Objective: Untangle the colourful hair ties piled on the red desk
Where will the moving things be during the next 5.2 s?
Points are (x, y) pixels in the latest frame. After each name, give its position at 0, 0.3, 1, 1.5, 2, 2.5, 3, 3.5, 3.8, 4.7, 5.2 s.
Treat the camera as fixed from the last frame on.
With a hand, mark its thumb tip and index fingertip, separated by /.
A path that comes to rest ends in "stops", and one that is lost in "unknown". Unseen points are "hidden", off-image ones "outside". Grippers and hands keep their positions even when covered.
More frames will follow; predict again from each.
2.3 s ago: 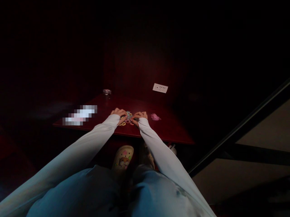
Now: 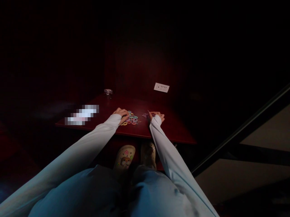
purple hair tie: hidden hidden hidden hidden hidden hidden (131, 121) (129, 121) (130, 121) (132, 118) (136, 113)
right hand: (149, 112)/(148, 113) (147, 112)/(148, 115) (143, 114)/(142, 115) (141, 115)/(141, 113) (134, 121)/(132, 121) (129, 122)/(130, 120) (130, 119)/(131, 120) (129, 121)/(131, 120) (129, 121)/(130, 121) (131, 117)/(131, 118) (138, 112)/(138, 114)

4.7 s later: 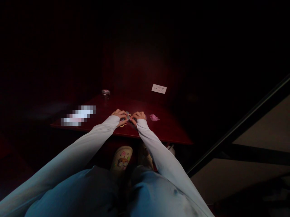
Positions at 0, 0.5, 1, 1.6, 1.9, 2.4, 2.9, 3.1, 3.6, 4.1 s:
purple hair tie: (129, 119) (134, 114) (145, 115) (143, 116) hidden hidden hidden hidden hidden hidden
left hand: (128, 120)/(126, 121) (126, 117)/(127, 116) (123, 113)/(125, 114) (120, 113)/(123, 114) (116, 113)/(119, 112) (117, 117)/(118, 113) (120, 114)/(121, 114) (120, 115)/(121, 115) (120, 113)/(120, 113) (124, 113)/(125, 114)
right hand: (129, 118)/(129, 119) (136, 112)/(136, 115) (147, 114)/(147, 115) (144, 117)/(142, 117) (140, 119)/(138, 119) (140, 119)/(137, 120) (125, 119)/(125, 118) (124, 119)/(124, 119) stops

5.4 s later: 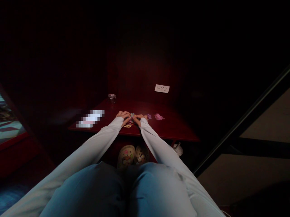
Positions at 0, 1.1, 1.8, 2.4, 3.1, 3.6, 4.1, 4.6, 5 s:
purple hair tie: (132, 116) (149, 116) (149, 116) hidden hidden hidden hidden hidden hidden
left hand: (130, 117)/(130, 119) (129, 117)/(129, 118) (129, 117)/(129, 119) (130, 116)/(129, 118) (129, 116)/(129, 118) (123, 116)/(127, 116) (129, 122)/(129, 122) stops
right hand: (132, 116)/(132, 118) (150, 117)/(149, 117) (154, 118)/(150, 117) (147, 121)/(143, 120) (141, 123)/(138, 121) (134, 122)/(131, 120) (136, 121)/(132, 123) stops

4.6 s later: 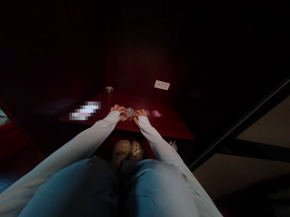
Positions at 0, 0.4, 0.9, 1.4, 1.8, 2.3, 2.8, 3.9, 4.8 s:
purple hair tie: hidden (128, 116) (128, 116) (134, 111) (147, 112) hidden hidden hidden hidden
left hand: (127, 117)/(126, 117) (127, 117)/(125, 117) (126, 114)/(125, 115) (126, 112)/(126, 112) (126, 113)/(125, 112) (126, 111)/(125, 112) (125, 111)/(125, 112) (122, 115)/(122, 118) (123, 115)/(124, 115)
right hand: (133, 117)/(129, 118) (133, 117)/(129, 118) (127, 117)/(128, 115) (135, 110)/(135, 111) (147, 110)/(148, 111) (144, 110)/(143, 115) (156, 109)/(152, 114) (125, 119)/(125, 118) (125, 118)/(125, 118)

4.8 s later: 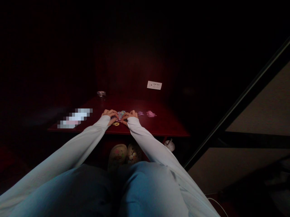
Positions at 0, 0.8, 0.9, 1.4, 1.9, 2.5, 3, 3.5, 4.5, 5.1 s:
purple hair tie: hidden hidden hidden (120, 120) (121, 118) (121, 117) (141, 113) hidden hidden hidden
left hand: (116, 118)/(117, 119) (116, 118)/(118, 118) (117, 118)/(118, 118) (117, 118)/(118, 119) (120, 118)/(118, 120) (120, 116)/(119, 118) (116, 113)/(117, 114) (111, 114)/(114, 113) (116, 115)/(118, 115) (117, 115)/(117, 116)
right hand: (118, 121)/(119, 121) (120, 120)/(120, 120) (120, 120)/(120, 120) (118, 121)/(122, 121) (119, 119)/(121, 119) (119, 118)/(121, 119) (144, 112)/(144, 113) (126, 115)/(126, 114) (121, 116)/(122, 116) (120, 116)/(120, 116)

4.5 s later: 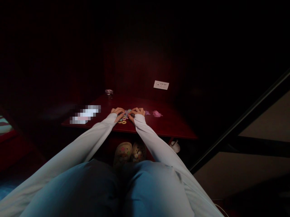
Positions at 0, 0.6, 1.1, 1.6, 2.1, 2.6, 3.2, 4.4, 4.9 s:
purple hair tie: (127, 113) (126, 114) (125, 113) (146, 110) (147, 113) hidden hidden hidden hidden
left hand: (123, 113)/(125, 114) (124, 113)/(124, 115) (122, 112)/(122, 115) (121, 111)/(123, 112) (118, 109)/(121, 111) (118, 111)/(120, 111) (119, 112)/(121, 112) stops
right hand: (127, 114)/(128, 115) (127, 115)/(127, 114) (124, 115)/(126, 116) (147, 109)/(147, 110) (148, 111)/(149, 111) (142, 116)/(141, 116) (139, 120)/(140, 120) (141, 116)/(142, 117) (141, 115)/(140, 116)

